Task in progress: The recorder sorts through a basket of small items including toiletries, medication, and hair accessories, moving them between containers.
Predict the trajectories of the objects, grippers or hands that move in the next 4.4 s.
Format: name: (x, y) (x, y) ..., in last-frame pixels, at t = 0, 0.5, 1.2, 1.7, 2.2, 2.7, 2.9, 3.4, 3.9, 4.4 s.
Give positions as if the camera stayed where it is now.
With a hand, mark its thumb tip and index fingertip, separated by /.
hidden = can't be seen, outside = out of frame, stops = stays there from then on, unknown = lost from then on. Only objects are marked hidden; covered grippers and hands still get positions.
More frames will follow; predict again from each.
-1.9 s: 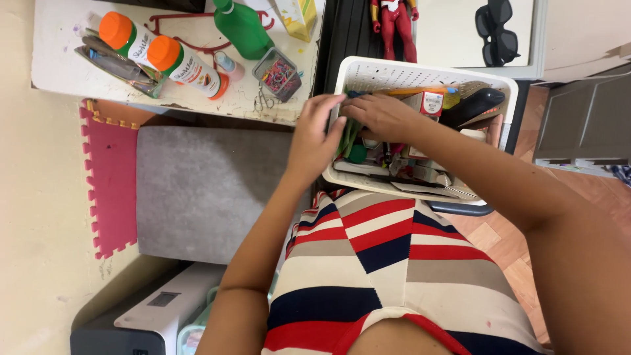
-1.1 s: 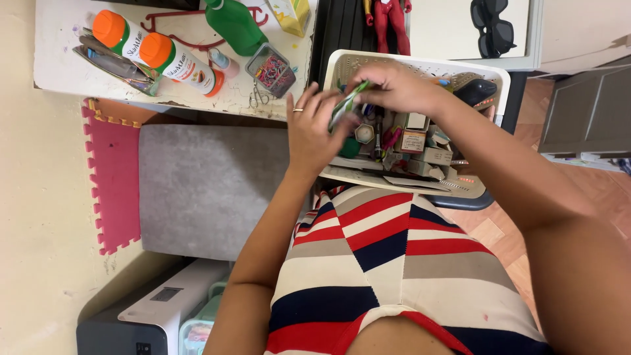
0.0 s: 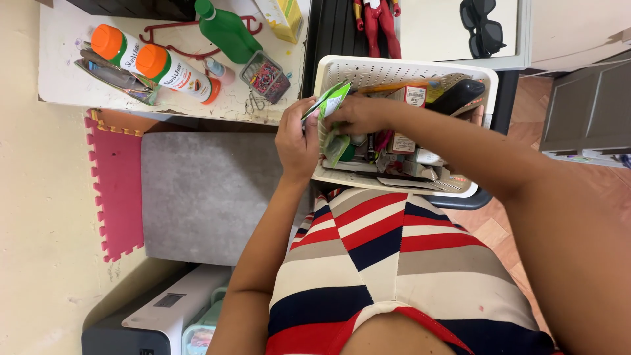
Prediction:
green and white sachets: (330, 101) (325, 95) (408, 92) (416, 110) (400, 100) (342, 23) (339, 21) (332, 30) (318, 39) (318, 39)
small yellow jar: (358, 139) (358, 139) (358, 139) (358, 139) (358, 139) (358, 139) (358, 139) (331, 133) (330, 112) (300, 97)
small jar with green lid: (347, 153) (347, 153) (347, 153) (347, 153) (347, 153) (347, 153) (347, 153) (347, 153) (347, 153) (325, 151)
left hand: (315, 111)/(312, 103) (311, 106)/(306, 98) (380, 95)/(396, 90) (409, 97)/(421, 90) (411, 108)/(397, 84) (335, 33)/(310, 8) (329, 33)/(323, 23) (328, 25)/(325, 7) (334, 129)/(326, 89) (328, 110)/(317, 85)
right hand: (344, 136)/(330, 129) (349, 132)/(332, 130) (422, 79)/(415, 76) (429, 93)/(434, 72) (417, 88)/(432, 90) (469, 76)/(482, 57) (488, 75)/(498, 61) (348, 139)/(336, 121) (352, 94)/(343, 102) (342, 152)/(323, 145)

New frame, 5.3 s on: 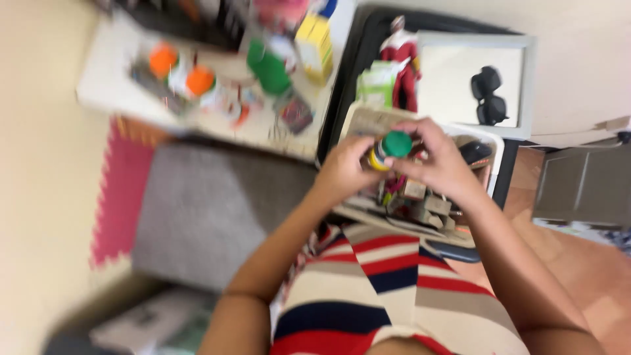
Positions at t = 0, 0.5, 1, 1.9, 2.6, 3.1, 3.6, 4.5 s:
small yellow jar: (378, 160) (597, 226) outside hidden outside hidden hidden hidden
small jar with green lid: (394, 146) (547, 205) outside outside outside outside hidden hidden
left hand: (391, 175)/(381, 143) (518, 227)/(588, 179) outside outside outside outside outside outside
right hand: (393, 165)/(398, 131) (546, 227)/(593, 202) outside outside outside outside unknown

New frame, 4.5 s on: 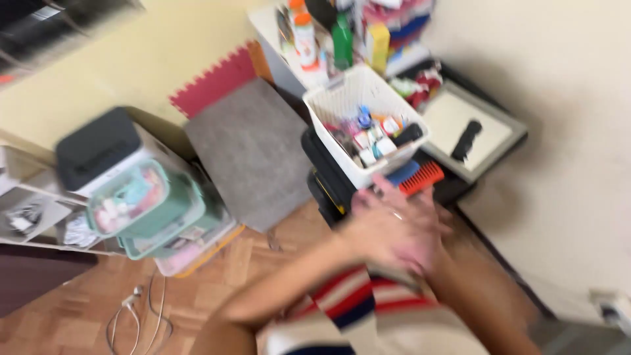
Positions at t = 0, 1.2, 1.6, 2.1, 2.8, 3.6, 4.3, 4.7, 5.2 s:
white pill blister pack: hidden (298, 132) (311, 126) (331, 116) (412, 201) hidden hidden hidden hidden
left hand: (411, 216)/(412, 165) (308, 95)/(314, 90) (308, 99)/(313, 95) (306, 92)/(312, 86) (327, 95)/(333, 93) (331, 116)/(336, 114) (315, 161)/(325, 164) (322, 166)/(314, 167) (334, 109)/(341, 110)
right hand: (442, 141)/(405, 117) (298, 141)/(300, 145) (307, 144)/(311, 144) (331, 128)/(336, 118) (407, 207)/(416, 211) (310, 145)/(313, 147) (332, 196)/(337, 190) (337, 170)/(349, 177) (351, 165)/(360, 164)

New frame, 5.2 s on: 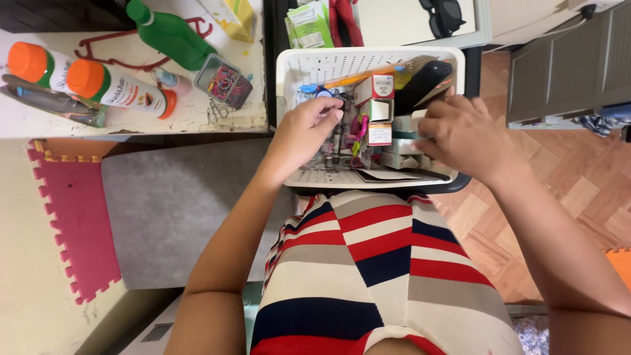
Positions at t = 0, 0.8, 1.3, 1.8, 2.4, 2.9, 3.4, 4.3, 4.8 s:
pink and yellow toy keychain: (360, 134) (342, 116) (221, 114) (208, 100) (197, 97) (197, 97) hidden hidden hidden
small blue jar with white lid: (324, 95) (324, 95) (324, 95) (321, 96) (328, 103) (539, 136) outside outside outside
left hand: (344, 115)/(343, 105) (342, 119)/(337, 95) (219, 111)/(210, 117) (217, 110)/(205, 113) (300, 109)/(298, 84) (528, 158)/(544, 107) outside outside outside
right hand: (420, 142)/(424, 131) (364, 110)/(361, 92) (414, 128)/(407, 97) (337, 113)/(328, 103) (345, 106)/(347, 84) (531, 124)/(517, 115) outside outside outside

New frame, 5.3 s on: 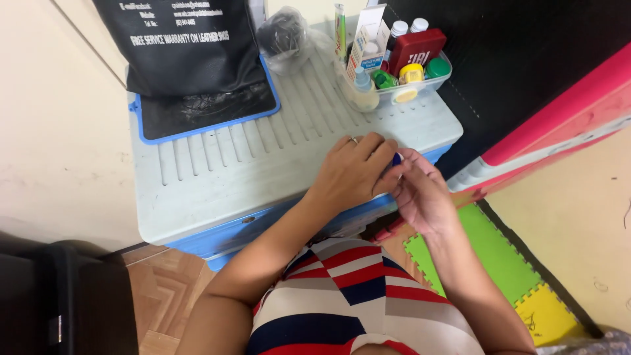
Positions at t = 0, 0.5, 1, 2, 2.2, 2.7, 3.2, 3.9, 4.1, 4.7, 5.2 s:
small blue jar with white lid: (396, 160) (396, 172) (425, 161) (424, 162) (424, 161) (423, 155) (388, 140) hidden hidden hidden hidden
left hand: (401, 172)/(392, 148) (392, 153)/(397, 157) (414, 143)/(419, 163) (420, 164)/(418, 159) (423, 174)/(419, 158) (421, 168)/(423, 144) (387, 139)/(384, 131) (195, 285)/(190, 267) outside outside outside
right hand: (408, 163)/(399, 150) (395, 186)/(408, 162) (419, 178)/(436, 142) (423, 177)/(435, 150) (423, 178)/(433, 146) (429, 162)/(433, 143) (392, 146)/(394, 133) unknown

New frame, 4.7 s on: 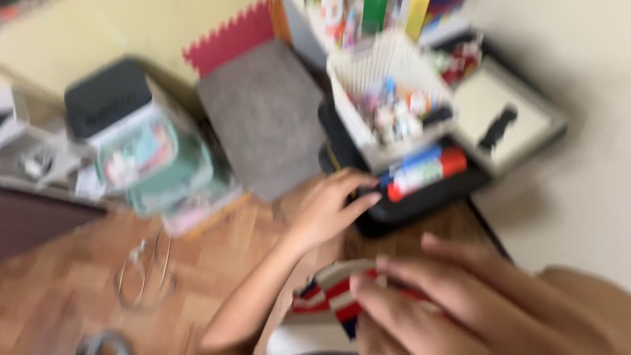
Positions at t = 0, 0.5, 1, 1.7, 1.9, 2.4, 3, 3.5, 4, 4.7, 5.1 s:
gray mesh cup of colorful elastics: hidden (353, 60) (353, 60) (353, 60) (353, 60) (353, 60) (349, 63) (353, 62) (355, 48) stops
bunch of pink hair elastics: hidden (333, 77) (333, 77) hidden hidden hidden (361, 106) (361, 54) outside hidden hidden
left hand: (378, 206)/(376, 192) (335, 103)/(337, 98) (350, 85)/(356, 79) (352, 93)/(364, 90) (353, 98)/(364, 95) (353, 100)/(365, 96) (347, 77)/(345, 63) (346, 81)/(342, 35) (349, 74)/outside (345, 73)/outside (345, 77)/(346, 1)
right hand: (368, 319)/(371, 293) (352, 191)/(326, 177) unknown

